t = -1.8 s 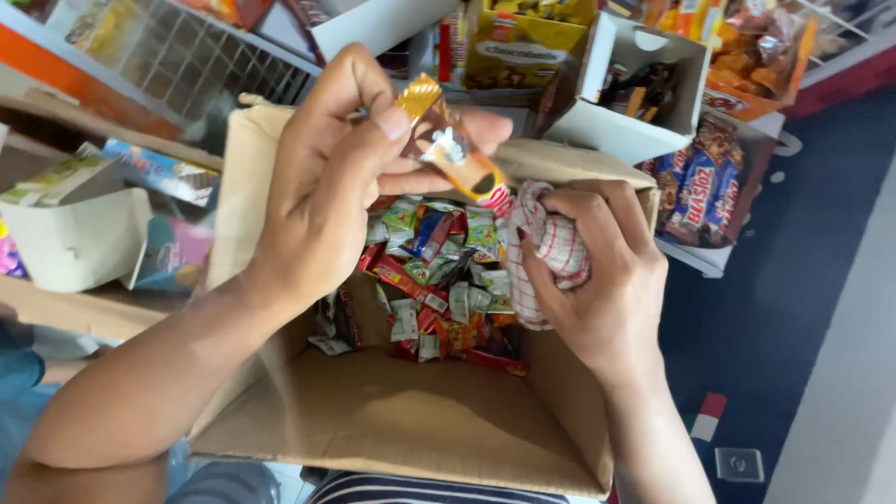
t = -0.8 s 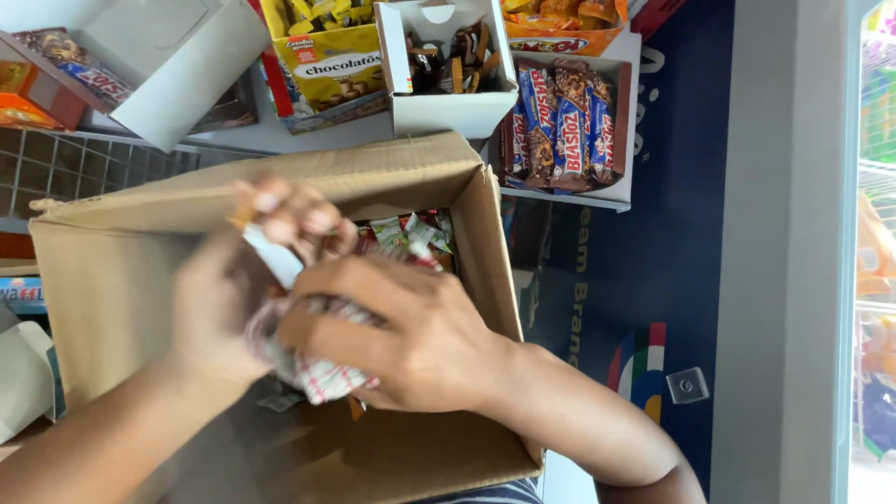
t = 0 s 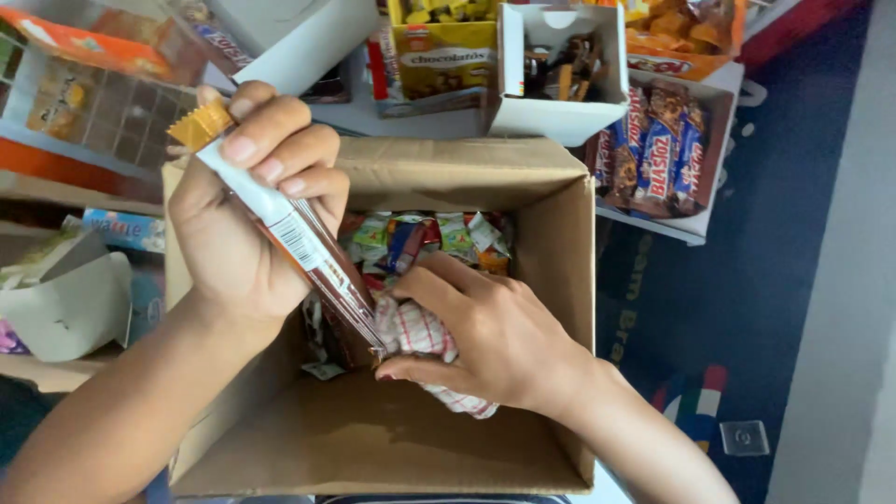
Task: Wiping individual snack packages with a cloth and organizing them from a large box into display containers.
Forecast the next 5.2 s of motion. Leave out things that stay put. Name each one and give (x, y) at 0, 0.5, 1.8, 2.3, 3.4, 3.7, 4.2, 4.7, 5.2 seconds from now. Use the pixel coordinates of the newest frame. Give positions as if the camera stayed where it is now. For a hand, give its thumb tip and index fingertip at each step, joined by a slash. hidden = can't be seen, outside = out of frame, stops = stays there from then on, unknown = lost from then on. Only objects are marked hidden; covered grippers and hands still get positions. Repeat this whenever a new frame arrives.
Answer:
red and white checked cloth: (427, 343) (446, 316) (435, 328) (430, 344) (415, 325) (407, 334) (455, 336) (480, 309) (478, 294)
Big Rolls wafer pack: (287, 231) (317, 176) (439, 243) (429, 253) (425, 254) (407, 254) (486, 221) (503, 238) (495, 226)
cardboard box of empty snack cartons: (77, 287) (77, 287) (77, 287) (77, 287) (77, 287) (77, 287) (77, 287) (77, 287) (115, 247)
left hand: (208, 103)/(229, 149) (194, 147)/(307, 121) (426, 199)/(449, 196) (426, 187)/(456, 187) (415, 176)/(448, 189) (398, 172)/(439, 182) (451, 230)/(482, 196) outside (29, 245)/(30, 249)
right hand: (382, 372)/(392, 294) (394, 330)/(422, 266) (448, 310)/(442, 274) (445, 323)/(437, 282) (426, 345)/(393, 311) (432, 323)/(393, 288) (455, 302)/(466, 234) (492, 264)/(506, 231) (486, 254)/(492, 223)

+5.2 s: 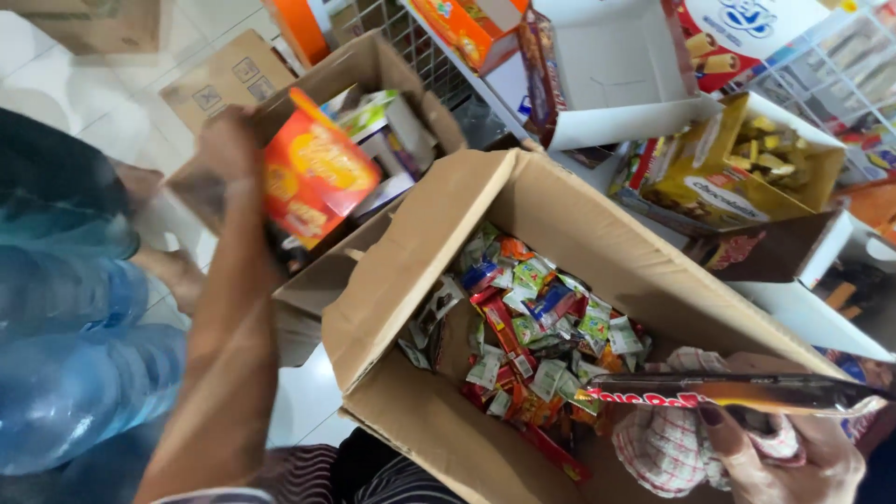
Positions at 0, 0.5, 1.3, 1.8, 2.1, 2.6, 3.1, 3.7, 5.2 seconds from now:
red and white checked cloth: (675, 437) (679, 443) (709, 426) (678, 419) (752, 412) (666, 413) (613, 415) (643, 419) (623, 418)
Big Rolls wafer pack: (735, 395) (734, 408) (752, 292) (707, 310) (665, 373) (659, 318) outside outside (844, 269)
cardboard box of empty snack cartons: (325, 161) (362, 152) (362, 134) stops
left hand: (247, 109)/(242, 111) (294, 85)/(290, 85) (735, 360)/(735, 306) (693, 314)/(725, 341) (683, 344)/(664, 352) (684, 296)/(685, 311) outside outside outside
right hand: (713, 412)/(730, 388) (706, 406)/(722, 380) (713, 418)/(761, 385) (666, 413)/(713, 390) (729, 395)/(791, 382) (643, 427)/(675, 390) (610, 436)/(613, 399) (616, 424)/(613, 394) (609, 430)/(605, 394)

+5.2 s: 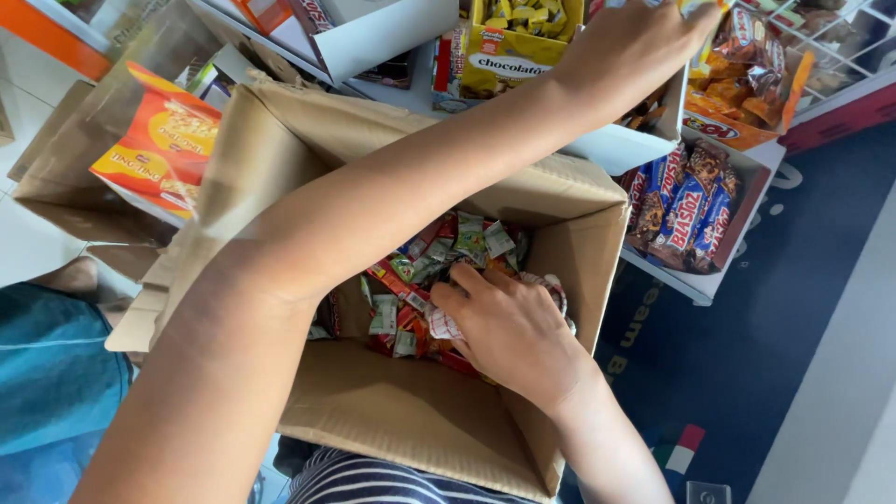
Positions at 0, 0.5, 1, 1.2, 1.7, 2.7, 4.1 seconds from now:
red and white checked cloth: (469, 315) (468, 314) (464, 303) (469, 310) (506, 299) (407, 280) (421, 277)
left hand: (676, 22)/outside (640, 50)/(636, 57) (643, 39)/(641, 42) (683, 47)/(673, 50) (478, 170)/(481, 155) (461, 169)/(454, 163) (468, 183)/(459, 183)
right hand: (461, 331)/(445, 300) (462, 332)/(450, 301) (463, 322)/(458, 292) (465, 325)/(453, 285) (473, 325)/(453, 306) (381, 329)/(378, 323) (378, 325)/(355, 324)

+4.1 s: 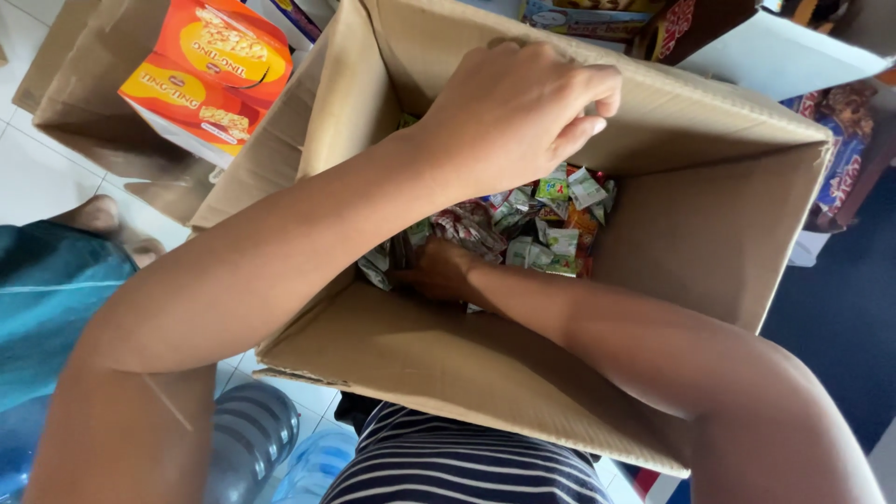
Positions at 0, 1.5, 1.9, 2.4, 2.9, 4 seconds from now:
red and white checked cloth: (469, 231) (739, 114) (672, 47) outside (729, 16) (618, 71)
Big Rolls wafer pack: (402, 256) (685, 14) outside (664, 43) (632, 35) outside
left hand: (596, 113)/(585, 113) (633, 48)/outside (612, 31)/outside (639, 64)/(682, 6) (625, 67)/outside outside
right hand: (423, 279)/(397, 276) (819, 39)/(797, 3) (658, 34)/outside outside (743, 15)/outside (585, 102)/(609, 19)

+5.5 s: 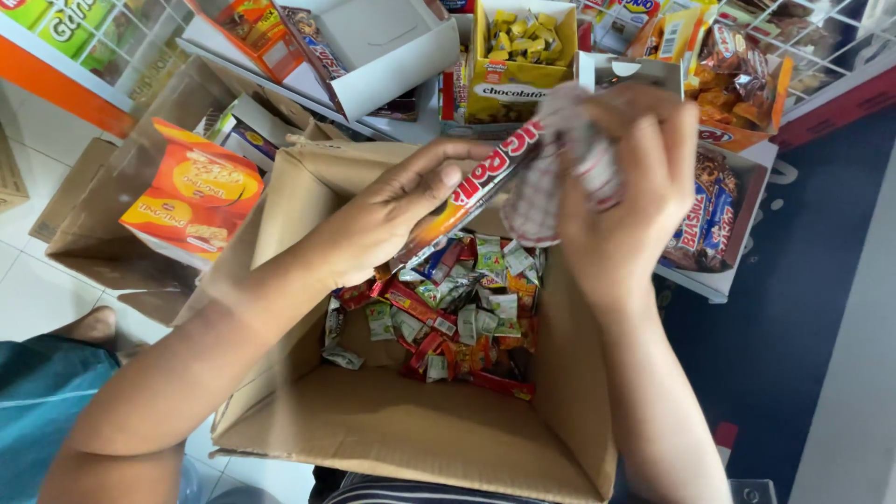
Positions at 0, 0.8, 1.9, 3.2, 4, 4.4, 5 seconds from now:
red and white checked cloth: (560, 168) (526, 179) (448, 267) (443, 296) (490, 292) (508, 278) (490, 297)
Big Rolls wafer pack: (479, 182) (470, 202) (420, 229) (423, 182) (426, 112) (653, 58) (626, 64)
left hand: (454, 168)/(493, 159) (480, 215)/(494, 162) (428, 155)/(467, 163) (406, 145)/(427, 113) (412, 97)/(402, 40) (645, 76)/(653, 1) (615, 56)/outside
right hand: (572, 162)/(571, 133) (536, 182)/(535, 132) (441, 276)/(413, 240) (432, 304)/(414, 292) (441, 311)/(420, 302) (431, 331)/(418, 321) (447, 326)/(420, 316)

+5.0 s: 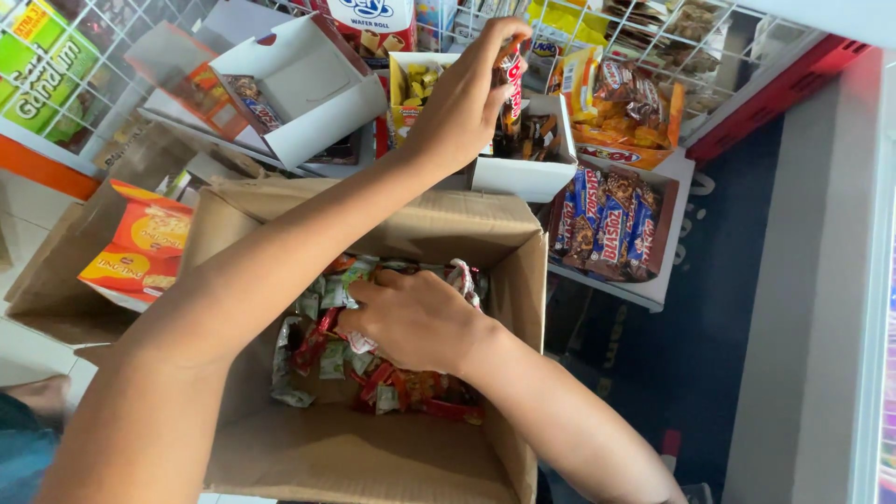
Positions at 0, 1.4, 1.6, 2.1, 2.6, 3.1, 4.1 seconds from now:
red and white checked cloth: (420, 305) (472, 294) (473, 291) (470, 288) (473, 289) (479, 286) (470, 285)
Big Rolls wafer pack: (512, 91) (513, 115) (514, 116) (541, 122) (531, 118) (536, 126) hidden
left hand: (509, 84)/(527, 32) (506, 100)/(507, 78) (542, 108)/(528, 67) (555, 89)/(570, 85) (533, 74)/(551, 80) (527, 112)/(524, 112) (350, 213)/(365, 205)
right hand: (380, 335)/(356, 328) (397, 311)/(387, 301) (399, 310)/(388, 300) (399, 316)/(389, 307) (397, 316)/(385, 305) (403, 307)/(392, 296) (402, 323)/(404, 318)

